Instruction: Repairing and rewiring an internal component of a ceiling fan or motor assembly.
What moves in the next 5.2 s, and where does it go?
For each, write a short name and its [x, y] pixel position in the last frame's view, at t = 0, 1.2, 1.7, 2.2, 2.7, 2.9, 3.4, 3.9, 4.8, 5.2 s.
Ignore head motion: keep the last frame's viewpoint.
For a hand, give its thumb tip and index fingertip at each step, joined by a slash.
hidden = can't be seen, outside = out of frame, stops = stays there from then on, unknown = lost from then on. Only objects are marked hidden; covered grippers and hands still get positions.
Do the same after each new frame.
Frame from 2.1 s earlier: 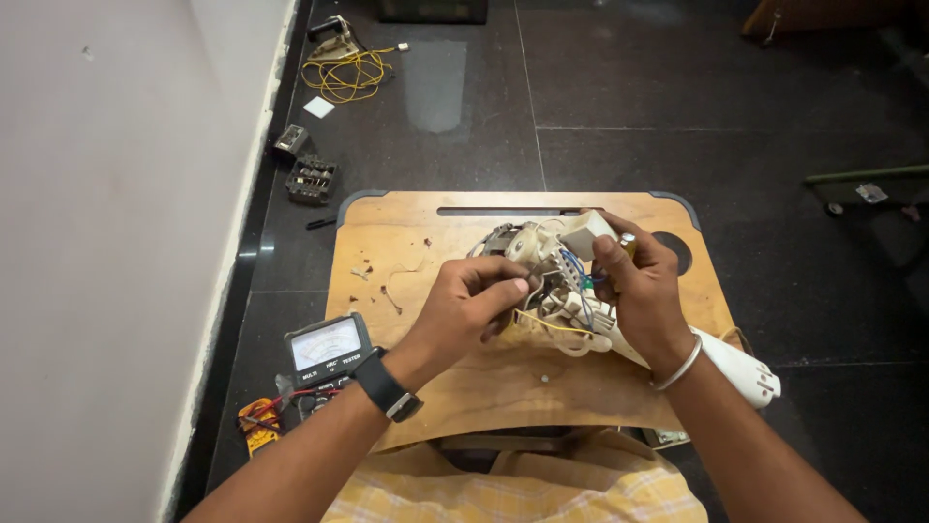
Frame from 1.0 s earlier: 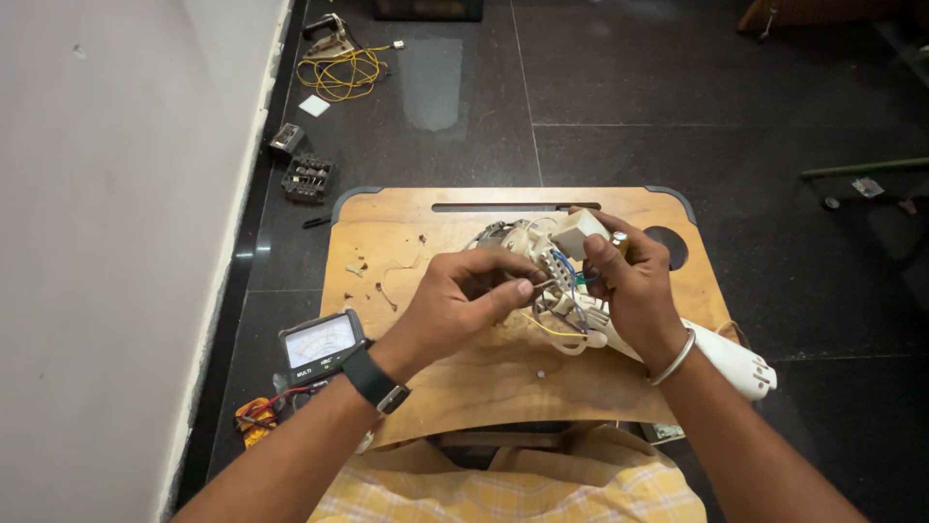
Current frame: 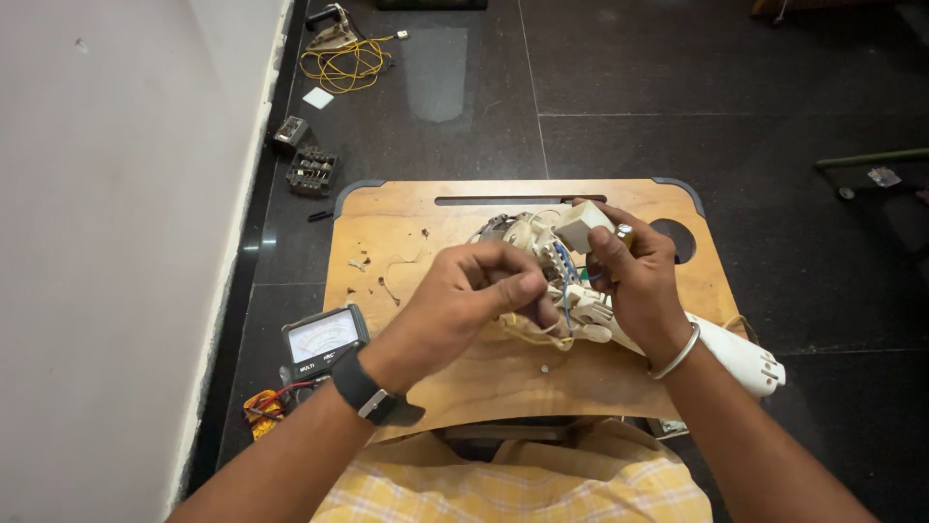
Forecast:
white fan motor assembly with wiring: [581, 299] [595, 292] [599, 292] [599, 294] stops
left hand: [532, 281]/[540, 288] [577, 283]/[548, 282] [559, 304]/[530, 279] [550, 303]/[529, 289] [554, 283]/[542, 265] [559, 286]/[551, 276] [571, 284]/[557, 284] [564, 284]/[556, 281] [552, 272]/[563, 274] [546, 257]/[555, 256]
right hand: [596, 232]/[579, 210] [588, 248]/[574, 222] stops

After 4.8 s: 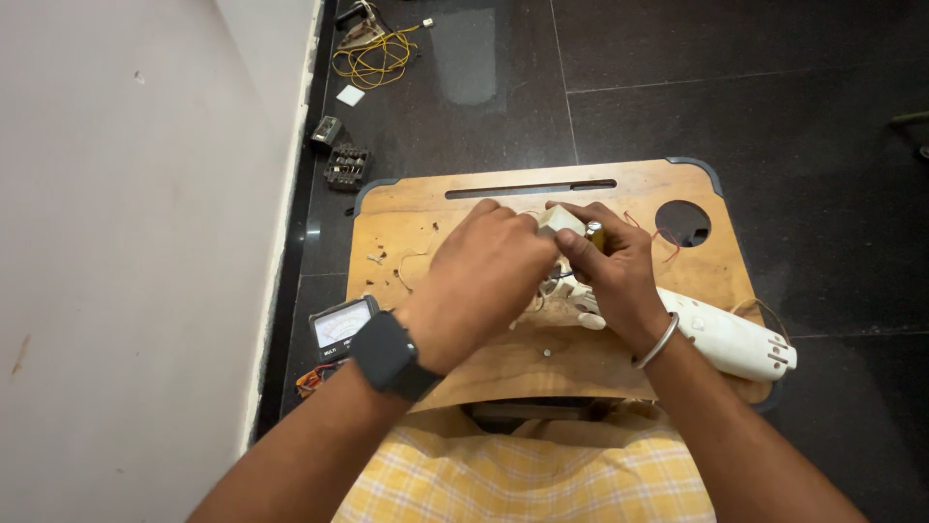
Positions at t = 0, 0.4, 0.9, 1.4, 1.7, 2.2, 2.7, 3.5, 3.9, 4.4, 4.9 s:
white fan motor assembly with wiring: [573, 289] [573, 290] [574, 291] [574, 294] [573, 289] [565, 278] [555, 268] [549, 276] [538, 283] stops
yellow tester screwdriver: [594, 238] [593, 238] [592, 237] [587, 239] [590, 232] [589, 225] [588, 225] [629, 208] [509, 354] [495, 318] [490, 319]
left hand: [520, 267]/[531, 268] [514, 252]/[523, 250] [516, 253]/[525, 256] [549, 260]/[554, 274] [510, 251]/[516, 244] [510, 237]/[493, 215] [488, 247]/[508, 227] [500, 249]/[516, 229] [503, 247]/[522, 232] stops
right hand: [559, 234]/[549, 210] [558, 235]/[550, 211] [555, 236]/[549, 212] [557, 244]/[548, 211] [556, 230]/[548, 210] [553, 222]/[546, 198] [555, 223]/[547, 201] [618, 210]/[612, 196] [484, 388]/[473, 363] [494, 347]/[472, 331] [487, 351]/[467, 335]

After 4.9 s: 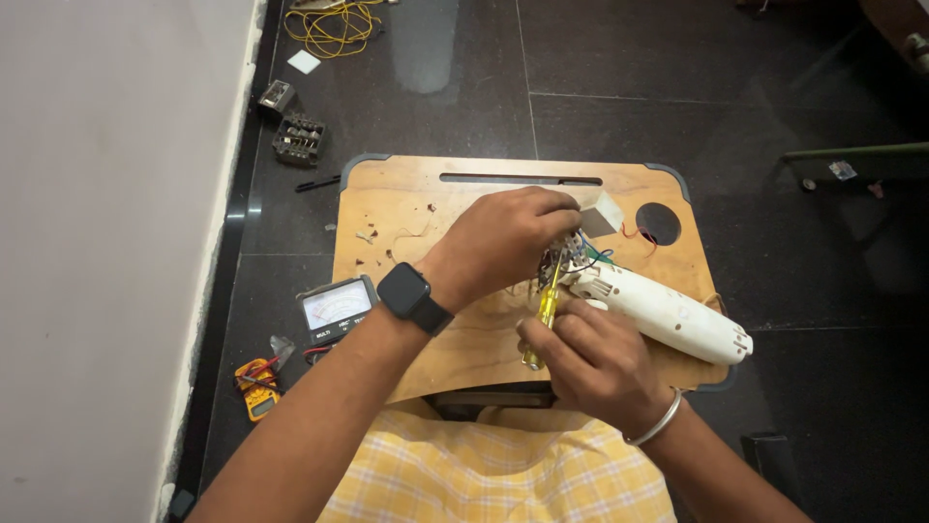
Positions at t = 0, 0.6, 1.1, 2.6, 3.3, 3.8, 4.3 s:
white fan motor assembly with wiring: [586, 276] [584, 275] [584, 275] [585, 274] [587, 267] [637, 297] [647, 298]
yellow tester screwdriver: [546, 307] [543, 294] [536, 291] [535, 288] [534, 278] [514, 299] [497, 271]
right hand: [537, 338]/[525, 321] [542, 324]/[521, 304] [527, 320]/[512, 304] [531, 317]/[510, 297] [503, 288]/[541, 300] [482, 266]/[517, 263] [475, 286]/[499, 256]

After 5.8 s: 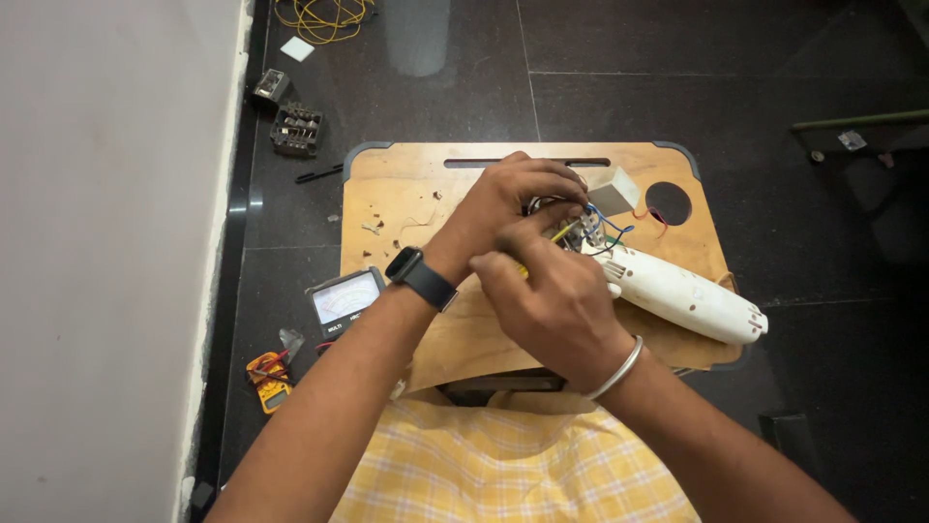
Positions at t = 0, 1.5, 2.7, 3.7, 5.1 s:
yellow tester screwdriver: [546, 245] [533, 253] [539, 252] [536, 257] [686, 223]
right hand: [483, 267]/[488, 261] [480, 278]/[511, 290] [465, 295]/[504, 285] [489, 279]/[514, 254] [639, 213]/[666, 180]

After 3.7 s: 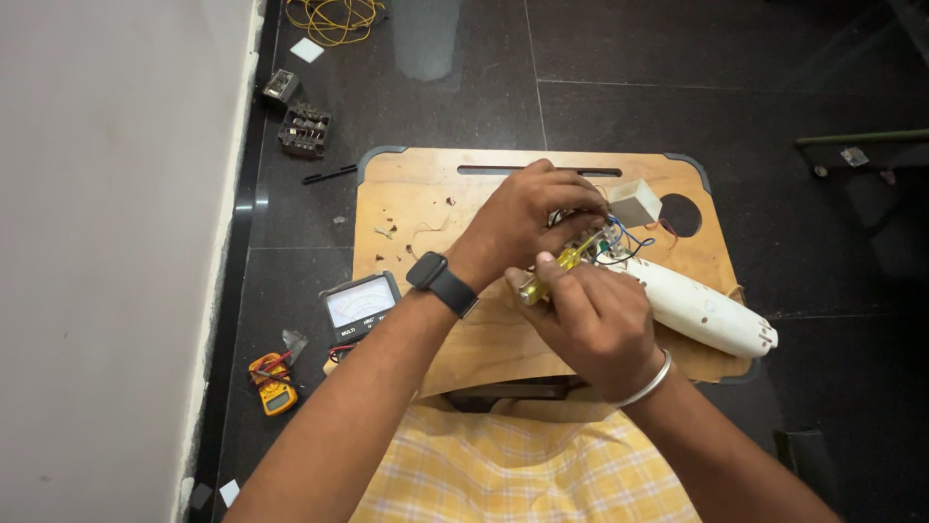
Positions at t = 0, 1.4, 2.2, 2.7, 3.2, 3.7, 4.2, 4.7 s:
white fan motor assembly with wiring: [615, 263] [623, 270] [633, 270] stops
yellow tester screwdriver: [562, 261] [708, 233] [665, 230] [658, 223] [665, 229] stops
left hand: [598, 225]/[601, 209] [607, 214]/[607, 202] [570, 288]/[571, 246] [553, 277]/[549, 252] [580, 292]/[564, 263] [578, 265]/[592, 242] [619, 265]/[622, 247] [590, 267]/[607, 247]
right hand: [513, 282]/[540, 258] [661, 221]/[690, 190] [632, 238]/[637, 188] [635, 236]/[635, 177] [623, 256]/[633, 177] [618, 235]/[625, 176] [619, 227]/[627, 178] [615, 230]/[634, 183]

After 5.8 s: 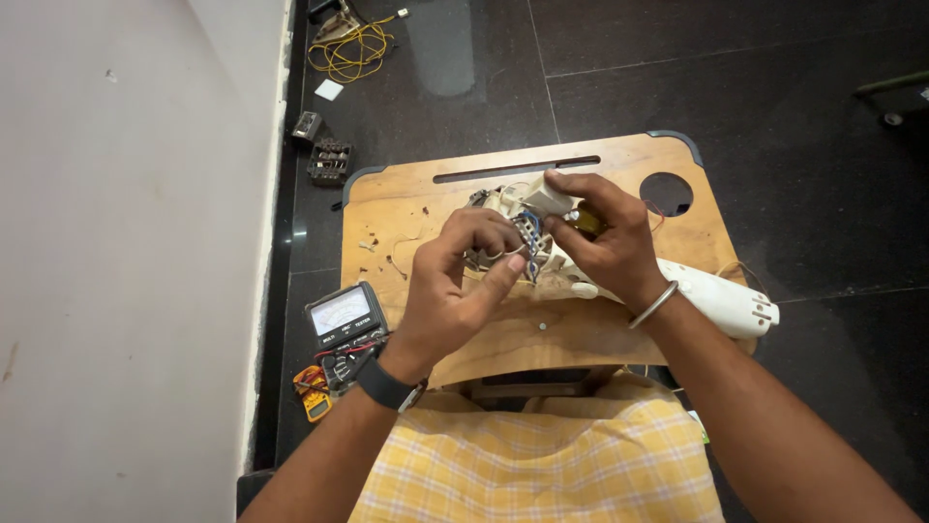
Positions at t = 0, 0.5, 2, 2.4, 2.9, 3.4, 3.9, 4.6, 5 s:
left hand: [517, 263]/[501, 260] [511, 254]/[511, 252] [481, 240]/[470, 238] [520, 274]/[536, 266] [510, 269]/[532, 245] [524, 255]/[528, 246] [515, 254]/[511, 242] [518, 236]/[520, 226] [524, 231]/[524, 225]
right hand: [548, 223]/[550, 180] [536, 233]/[553, 172] [526, 221]/[547, 181] [522, 221]/[549, 192] [525, 217]/[548, 185] [524, 215]/[546, 183] [529, 212]/[544, 190] [535, 210]/[542, 183] [542, 211]/[545, 195]

